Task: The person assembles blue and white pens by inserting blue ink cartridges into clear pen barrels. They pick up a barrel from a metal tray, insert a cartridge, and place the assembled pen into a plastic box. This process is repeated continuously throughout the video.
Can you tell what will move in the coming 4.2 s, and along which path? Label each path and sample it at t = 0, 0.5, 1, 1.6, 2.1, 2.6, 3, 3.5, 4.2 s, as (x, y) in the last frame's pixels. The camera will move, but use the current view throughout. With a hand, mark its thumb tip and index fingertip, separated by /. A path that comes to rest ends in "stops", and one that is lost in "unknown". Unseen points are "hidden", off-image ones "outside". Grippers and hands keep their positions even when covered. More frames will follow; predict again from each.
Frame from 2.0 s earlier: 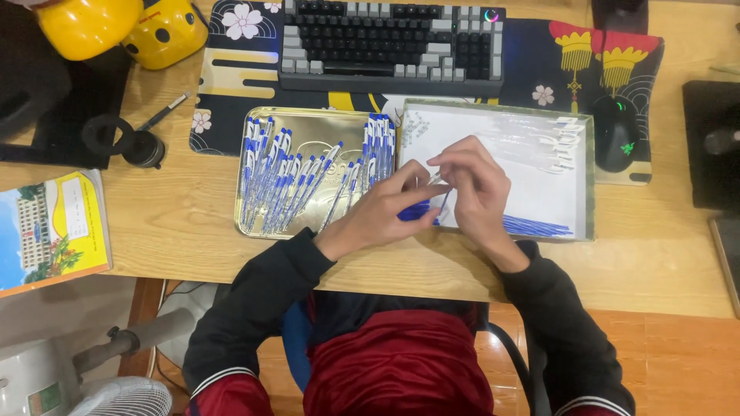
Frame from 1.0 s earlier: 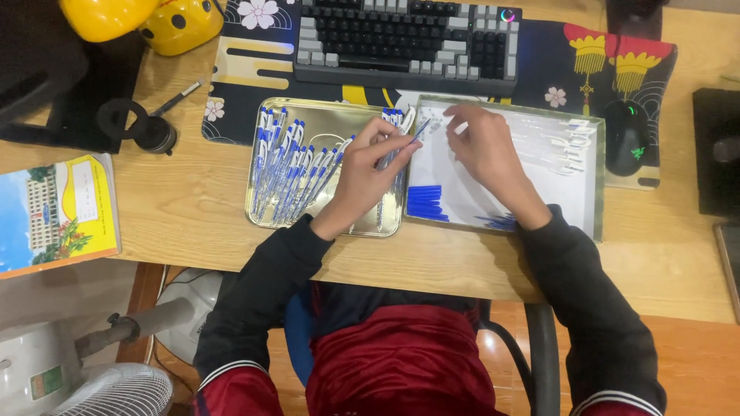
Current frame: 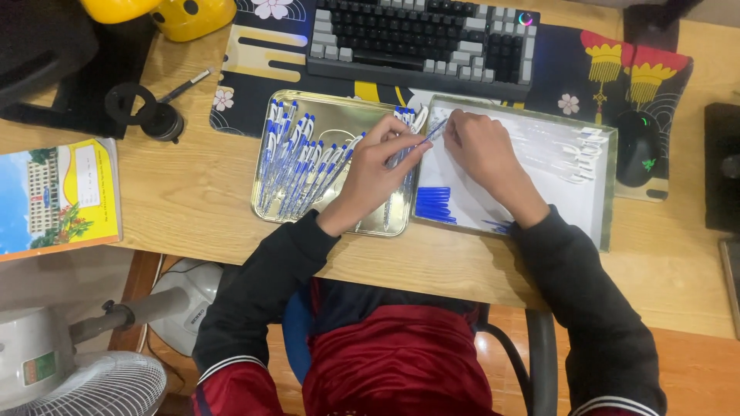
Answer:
clear pen barrel with white clip: (413, 148) (424, 143) (425, 140) (421, 145) (438, 162) (494, 143) (562, 132) (590, 121) (612, 131)
thin blue ink cartridge: hidden hidden (498, 173) (522, 224) hidden hidden hidden hidden hidden
left hand: (428, 145)/(431, 141) (435, 161)/(440, 157) (431, 158)/(451, 143) (432, 156)/(426, 100) (438, 165)/(420, 142) (412, 136)/(412, 123) (378, 121)/(369, 116) (382, 134)/(374, 133) (382, 135)/(378, 131)
right hand: (451, 134)/(453, 135) (451, 160)/(446, 148) (487, 167)/(476, 162) (529, 232)/(521, 224) (493, 210)/(493, 170) (518, 155)/(510, 150) (581, 140)/(579, 135) (599, 132)/(603, 126) (619, 135)/(598, 121)

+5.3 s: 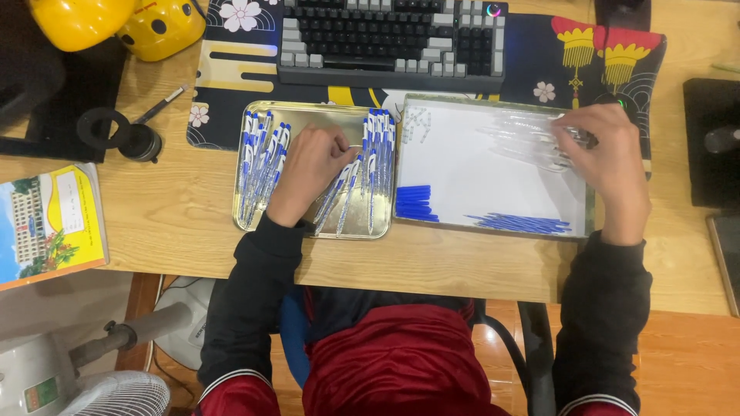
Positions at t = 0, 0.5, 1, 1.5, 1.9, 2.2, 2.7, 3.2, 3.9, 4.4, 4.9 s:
clear pen with white clip: hidden hidden (386, 147) (413, 167) (412, 135) (418, 147) (415, 150) (419, 156) (431, 165) (435, 162) (436, 150)
left hand: (359, 153)/(346, 161) (347, 114)/(344, 115) (370, 131)/(367, 125) (411, 166)/(411, 150) (404, 161)/(413, 147) (407, 168)/(415, 154) (405, 175)/(416, 156) (409, 178)/(418, 151) (423, 190)/(427, 174) (424, 184)/(425, 169) (406, 163)/(417, 155)
right hand: (555, 130)/(558, 124) (549, 121)/(544, 122) (423, 191)/(419, 164) (412, 176)/(415, 174) (426, 178)/(428, 179) (415, 193)/(430, 202) (414, 190)/(428, 205) (411, 187)/(425, 203) (434, 155)/(437, 169) (436, 161)/(440, 146) (482, 136)/(460, 133)

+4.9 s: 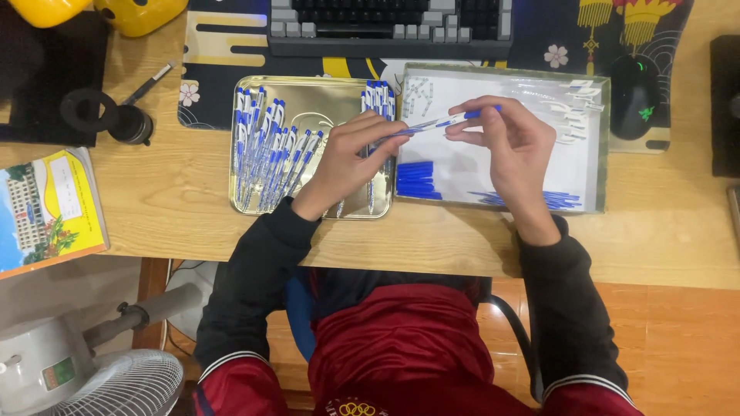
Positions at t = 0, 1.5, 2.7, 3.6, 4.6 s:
clear pen with white clip: (437, 124) (409, 128) (379, 123) (384, 110) (386, 100)
thin blue ink cartridge: hidden hidden (434, 144) (454, 131) hidden
left hand: (406, 138)/(417, 130) (393, 130)/(403, 123) (366, 115)/(385, 115) (367, 110)/(371, 98) (372, 117)/(371, 94)
right hand: (487, 107)/(464, 104) (441, 151)/(431, 102) (433, 152)/(434, 167) (444, 133)/(436, 121) (509, 162)/(509, 155)

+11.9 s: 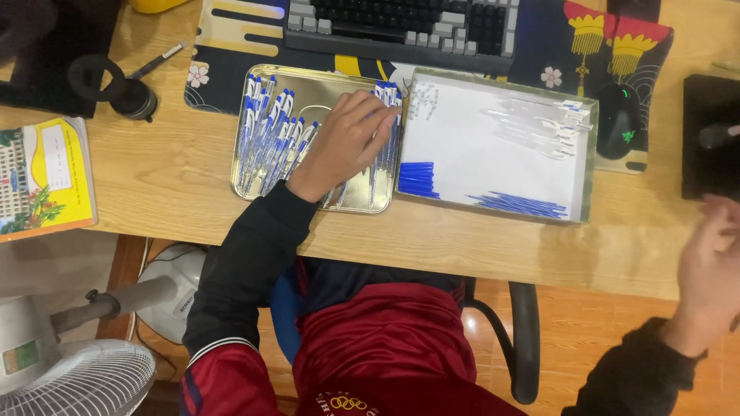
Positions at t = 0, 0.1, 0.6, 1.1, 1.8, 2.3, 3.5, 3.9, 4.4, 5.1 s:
clear pen with white clip: hidden hidden hidden hidden hidden hidden (428, 137) (435, 154) (427, 133) (435, 121)
blue pen end plug: hidden hidden hidden hidden hidden hidden (448, 121) hidden hidden (460, 98)
left hand: (392, 122)/(399, 110) (388, 117)/(395, 107) (372, 113)/(377, 98) (382, 117)/(382, 97) (382, 118)/(383, 86) (385, 114)/(381, 93) (430, 122)/(448, 121) (442, 139)/(457, 149) (430, 136)/(444, 129) (431, 135)/(437, 123)
right hand: (722, 211)/(706, 205) (667, 170)/(651, 175) (525, 129)/(522, 127) (513, 134)/(518, 131) (504, 141)/(508, 134) (505, 131)/(508, 122) (461, 147)/(454, 126) (455, 150)/(451, 140) (468, 138)/(464, 130) (437, 172)/(443, 173)

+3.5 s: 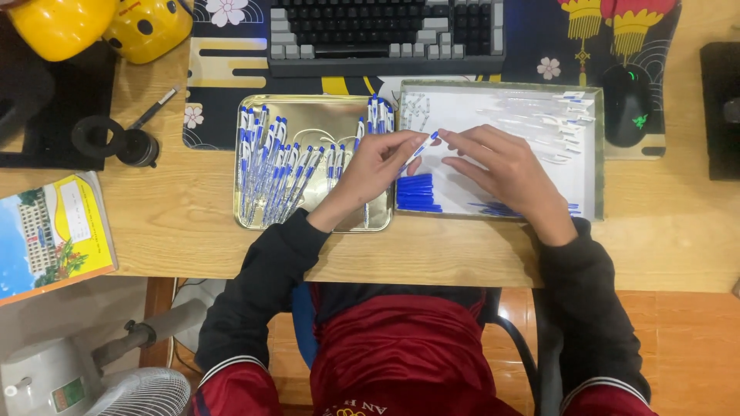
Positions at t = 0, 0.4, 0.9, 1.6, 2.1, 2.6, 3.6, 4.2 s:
clear pen with white clip: (416, 154) (425, 171) (415, 151) (421, 137) (418, 140) (420, 146) (406, 135) (380, 112)
blue pen end plug: (435, 135) hidden hidden (445, 111) (442, 114) (441, 121) (457, 137) (505, 95)
left hand: (416, 139)/(435, 136) (430, 155)/(448, 163) (417, 154)/(431, 145) (419, 152)/(424, 139) (419, 152)/(418, 145) (418, 163)/(413, 153) (411, 143)/(413, 129) (381, 119)/(382, 106)
right hand: (452, 159)/(441, 140) (444, 165)/(439, 155) (458, 150)/(452, 143) (429, 188)/(437, 188) (421, 190)/(434, 193) (413, 189)/(425, 196) (469, 143)/(458, 138) (520, 105)/(512, 114)

